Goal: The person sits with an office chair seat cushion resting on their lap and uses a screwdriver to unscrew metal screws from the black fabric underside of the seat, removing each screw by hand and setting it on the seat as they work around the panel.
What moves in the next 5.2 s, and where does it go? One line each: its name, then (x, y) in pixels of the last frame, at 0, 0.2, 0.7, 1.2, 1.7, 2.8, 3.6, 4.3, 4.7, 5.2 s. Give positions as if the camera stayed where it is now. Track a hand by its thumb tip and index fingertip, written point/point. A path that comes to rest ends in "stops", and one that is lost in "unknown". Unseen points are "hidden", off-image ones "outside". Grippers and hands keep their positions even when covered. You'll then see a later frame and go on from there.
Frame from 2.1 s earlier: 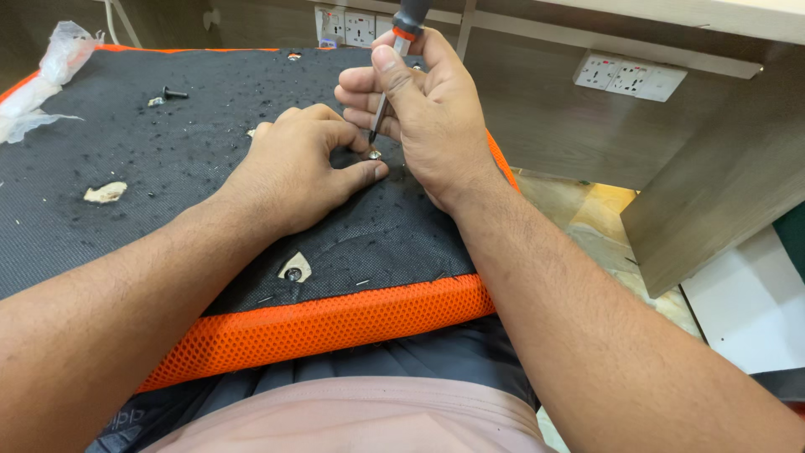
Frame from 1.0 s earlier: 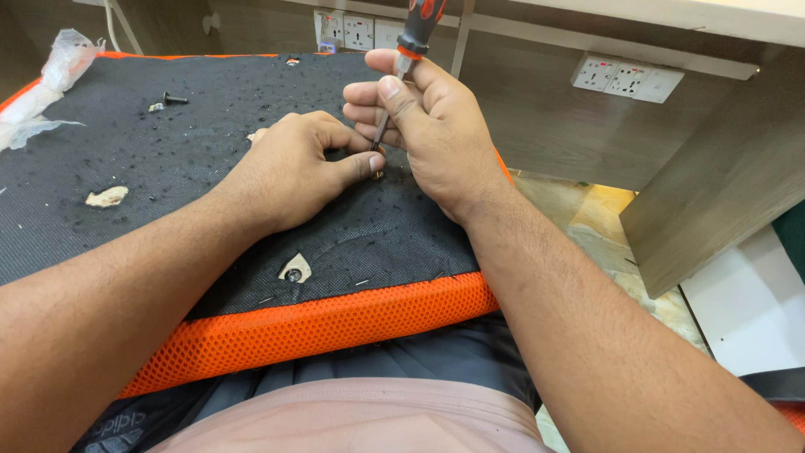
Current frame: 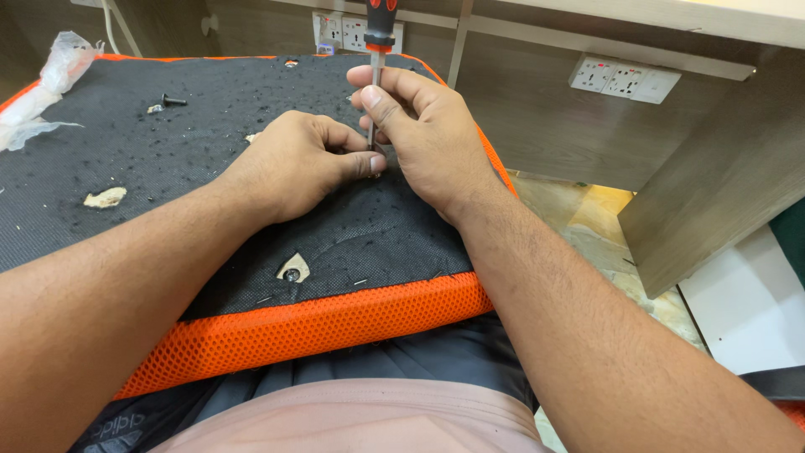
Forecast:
red and black screwdriver: (379, 47) (368, 43) (397, 55) (374, 133) (356, 116) stops
left hand: (381, 167)/(372, 162) (391, 173)/(349, 180) (384, 171)/(386, 155) (375, 170)/(384, 154) (338, 161)/(344, 143) (325, 163)/(327, 146) (321, 163)/(322, 149) stops
right hand: (370, 93)/(354, 79) (368, 91)/(352, 86) (410, 91)/(397, 96) (396, 134)/(392, 117) (369, 162)/(372, 151) (370, 167)/(387, 164) (364, 164)/(363, 150) (364, 164)/(352, 154) (363, 164)/(360, 157) (365, 160)/(366, 150)

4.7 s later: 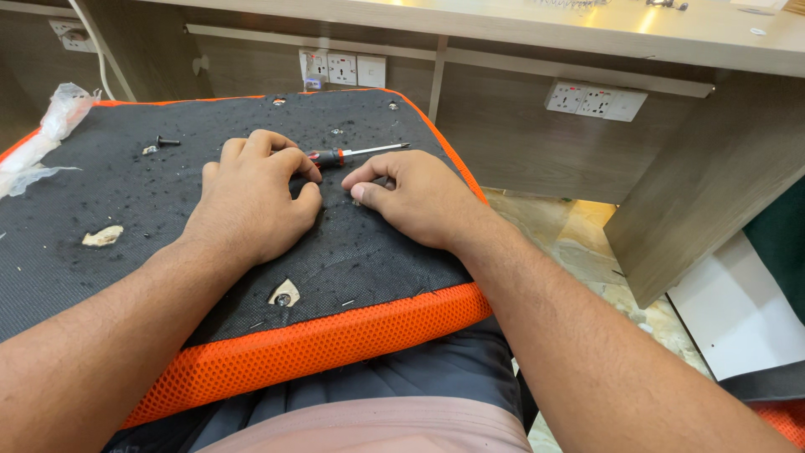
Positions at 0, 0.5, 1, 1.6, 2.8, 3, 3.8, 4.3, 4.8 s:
left hand: (309, 195)/(311, 183) (310, 195)/(311, 183) (310, 195)/(309, 183) (308, 195)/(309, 183) (302, 188)/(299, 164) (294, 187)/(281, 155) (291, 183)/(280, 157) (292, 182)/(283, 153) (293, 181)/(286, 152)
right hand: (350, 195)/(347, 188) (351, 191)/(352, 181) (352, 199)/(364, 194) (356, 196)/(351, 189) (347, 196)/(342, 185) (346, 202)/(360, 194) (349, 201)/(346, 188) (351, 204)/(368, 198) (349, 200)/(343, 191)

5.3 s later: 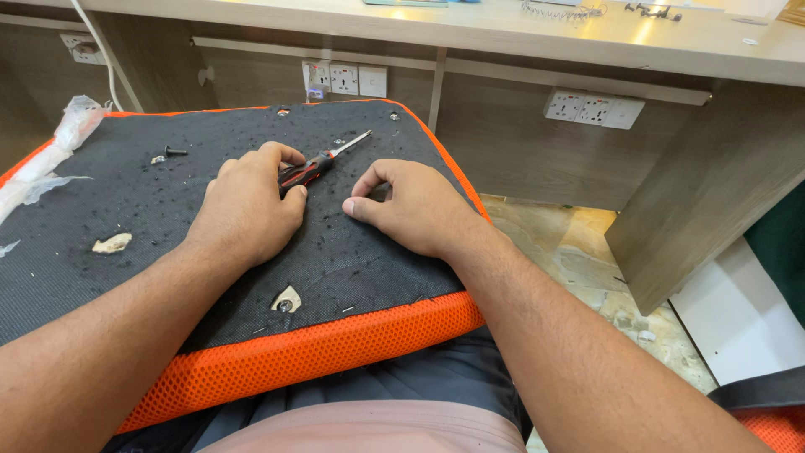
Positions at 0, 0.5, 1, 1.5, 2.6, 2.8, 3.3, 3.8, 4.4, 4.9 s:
red and black screwdriver: (324, 160) (325, 160) (325, 160) (348, 148) (389, 110) (379, 112) stops
left hand: (301, 193)/(292, 165) (302, 194)/(293, 165) (302, 195)/(294, 164) (314, 173)/(304, 149) (379, 211)/(353, 200) (372, 214)/(348, 209) (361, 214)/(343, 207) (335, 208)/(333, 202) stops
right hand: (354, 211)/(364, 203) (352, 210)/(351, 201) (356, 211)/(362, 202) (388, 173)/(399, 107) (380, 143)/(374, 145) (368, 144)/(363, 145) (359, 143)/(365, 143) (360, 142)/(355, 141) (359, 154)/(349, 142) (365, 155)/(348, 146)

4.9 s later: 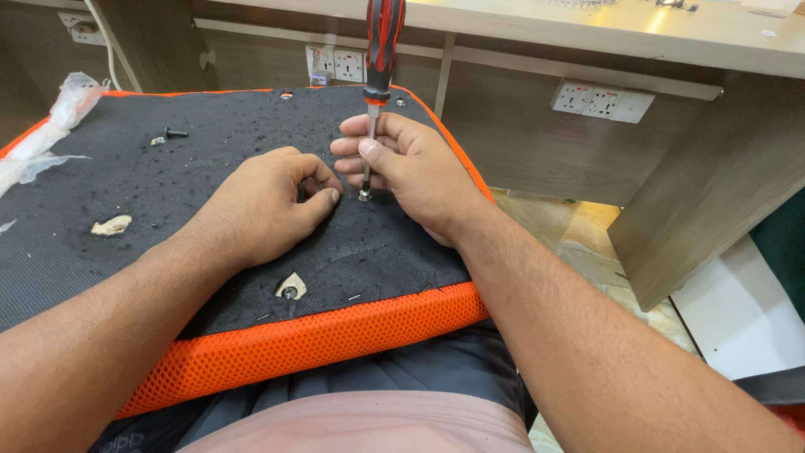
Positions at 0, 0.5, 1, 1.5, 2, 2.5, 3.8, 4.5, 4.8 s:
red and black screwdriver: (376, 94) (363, 96) (365, 100) (361, 101) (371, 98) (373, 101) (373, 106) (367, 105) (362, 107)
right hand: (364, 144)/(347, 134) (359, 144)/(357, 140) (353, 155)/(355, 150) (347, 152)/(351, 147) (360, 149)/(347, 139) (359, 150)/(343, 142) (351, 153)/(337, 150) (353, 152)/(344, 142) (350, 158)/(356, 153)

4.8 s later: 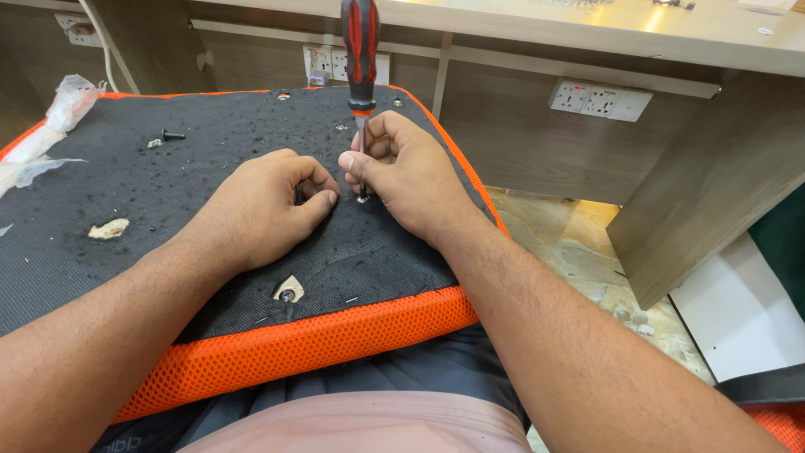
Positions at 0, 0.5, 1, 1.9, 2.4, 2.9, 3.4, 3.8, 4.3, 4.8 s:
red and black screwdriver: (361, 106) (361, 103) (351, 104) (361, 85) (383, 92) (370, 94) (369, 95) (367, 93) (379, 96) (362, 99)
left hand: (330, 201)/(326, 200) (330, 201)/(320, 200) (331, 201)/(327, 198) (370, 200)/(355, 196) (370, 200)/(353, 198) (372, 199)/(353, 196) (369, 199)/(354, 196) (366, 200)/(355, 197) (367, 201)/(353, 201) (365, 201)/(349, 203)
right hand: (349, 158)/(354, 152) (355, 151)/(342, 143) (352, 160)/(350, 151) (345, 88)/(328, 63) (359, 83)/(356, 59) (356, 112)/(341, 62) (344, 104)/(343, 68) (351, 107)/(339, 69) (352, 101)/(353, 56) (346, 113)/(340, 70)

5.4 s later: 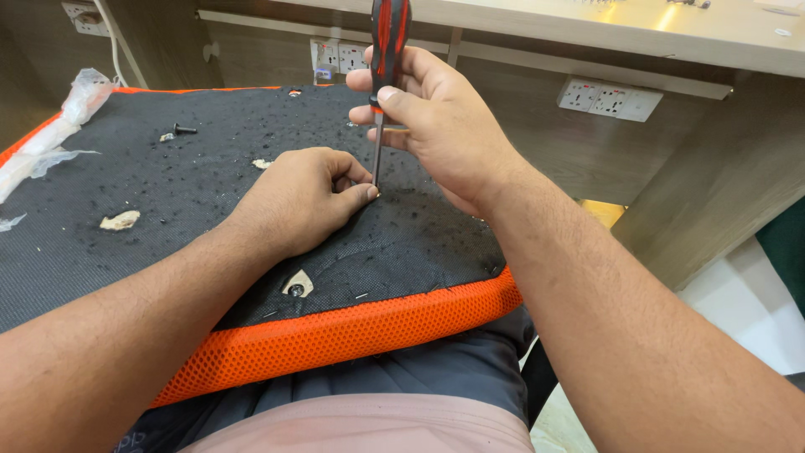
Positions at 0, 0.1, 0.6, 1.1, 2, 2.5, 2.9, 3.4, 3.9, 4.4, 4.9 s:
red and black screwdriver: (381, 93) (385, 86) (378, 90) (399, 95) (396, 100) (399, 96) (402, 96) (405, 90) (396, 87) (398, 86) (392, 82)
right hand: (384, 91)/(367, 56) (383, 94)/(373, 53) (365, 99)/(381, 50) (393, 102)/(385, 63) (384, 107)/(378, 91) (396, 105)/(385, 93) (396, 103)/(387, 89) (388, 102)/(410, 68) (389, 101)/(384, 59) (380, 90)/(385, 56) (376, 89)/(395, 49)

